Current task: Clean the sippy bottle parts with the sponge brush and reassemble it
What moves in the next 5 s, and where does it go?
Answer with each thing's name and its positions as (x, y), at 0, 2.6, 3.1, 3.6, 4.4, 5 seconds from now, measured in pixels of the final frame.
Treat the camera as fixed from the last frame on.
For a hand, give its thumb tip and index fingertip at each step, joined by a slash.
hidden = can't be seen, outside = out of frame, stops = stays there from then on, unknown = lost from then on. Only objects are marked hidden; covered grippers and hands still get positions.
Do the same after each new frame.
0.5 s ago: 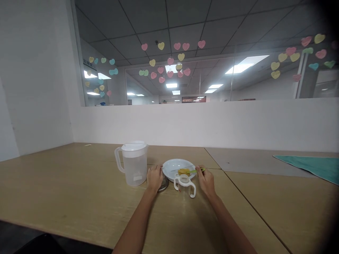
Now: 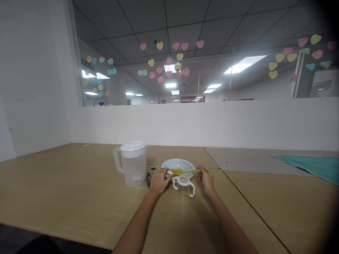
yellow sponge brush with green handle: (185, 171) hidden (191, 166) stops
left hand: (172, 174)/(170, 171) (164, 181)/(161, 174) (177, 177)/(179, 175) (193, 189)/(189, 176) (194, 192)/(190, 179) (196, 194)/(190, 180)

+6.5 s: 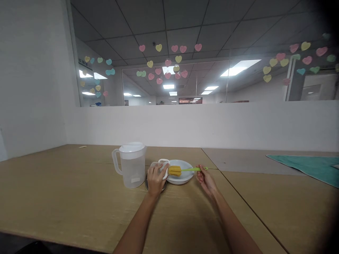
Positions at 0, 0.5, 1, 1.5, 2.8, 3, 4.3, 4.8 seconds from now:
yellow sponge brush with green handle: (185, 170) (185, 170) (180, 171) (178, 170) (196, 176) (195, 177) (196, 167) (196, 167)
clear sippy bottle with white handles: (160, 169) (160, 169) (160, 171) (160, 170) (182, 187) (182, 187) (180, 192) (180, 192)
left hand: (166, 172)/(168, 164) (167, 173)/(168, 164) (167, 174)/(169, 166) (167, 174)/(168, 164) (186, 191)/(181, 177) (185, 190)/(182, 177) (154, 180)/(154, 180) (157, 176)/(155, 181)
right hand: (200, 165)/(198, 167) (198, 166)/(196, 167) (192, 167)/(190, 168) (190, 168)/(186, 167) (196, 179)/(194, 174) (196, 181)/(194, 180) (191, 175)/(189, 174) (192, 178)/(191, 168)

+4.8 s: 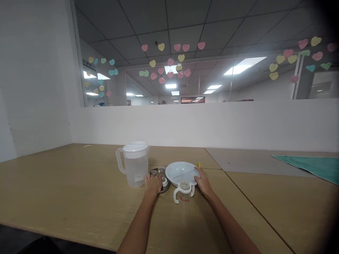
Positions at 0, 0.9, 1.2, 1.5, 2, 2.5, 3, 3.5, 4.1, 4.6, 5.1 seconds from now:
clear weighted straw with round disc: hidden (164, 165) (169, 172) (174, 175) (174, 174) (175, 175) stops
left hand: (160, 176)/(158, 180) (163, 169)/(165, 166) (171, 173)/(173, 169) (177, 174)/(179, 170) (178, 174)/(179, 174) (178, 175)/(179, 176) (179, 174)/(181, 175) stops
right hand: (195, 177)/(194, 167) (197, 171)/(200, 163) (199, 171)/(197, 168) (199, 173)/(199, 171) (196, 168)/(196, 167) (198, 166)/(194, 166) (204, 174)/(201, 173) (201, 176)/(197, 175) (199, 177)/(193, 177) (197, 178)/(192, 178) (194, 176)/(188, 175)

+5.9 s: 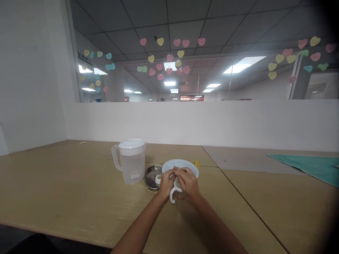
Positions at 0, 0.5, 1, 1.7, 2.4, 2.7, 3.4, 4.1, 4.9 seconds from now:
thin wire straw brush: hidden hidden hidden (182, 168) (181, 167) (182, 167) (183, 170) (191, 172) (185, 176)
left hand: (178, 172)/(181, 171) (177, 171)/(179, 168) (177, 171)/(180, 168) (176, 171)/(179, 168) (179, 173)/(182, 171) (179, 173)/(181, 171) (177, 173)/(180, 169) (171, 173)/(174, 172) (175, 170)/(178, 170)
right hand: (178, 174)/(172, 171) (178, 173)/(173, 169) (180, 171)/(179, 171) (187, 171)/(184, 169) (181, 169)/(179, 170) (184, 169)/(181, 170) (189, 168)/(188, 168) (197, 168)/(195, 168) (196, 169)/(193, 171)

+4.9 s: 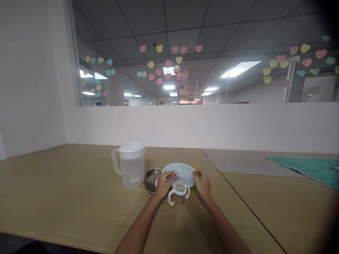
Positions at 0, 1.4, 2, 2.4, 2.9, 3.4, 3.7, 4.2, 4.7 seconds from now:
clear weighted straw with round disc: (172, 176) (174, 176) (181, 186) stops
white screw collar with clear nipple: (156, 182) hidden hidden hidden (159, 165) (178, 173) stops
left hand: (175, 174)/(178, 174) (171, 170)/(173, 170) (163, 174)/(168, 173) (160, 178)/(160, 176) (158, 168)/(159, 166) (173, 177)/(177, 173) (175, 177)/(177, 174) (175, 177)/(177, 175) (173, 175)/(174, 175)
right hand: (196, 172)/(193, 175) (194, 173)/(192, 175) (194, 174)/(192, 175) (194, 174)/(192, 175) (195, 172)/(193, 173) (183, 176)/(180, 166) (183, 176)/(179, 169) (181, 177)/(180, 169) (178, 179)/(180, 170)

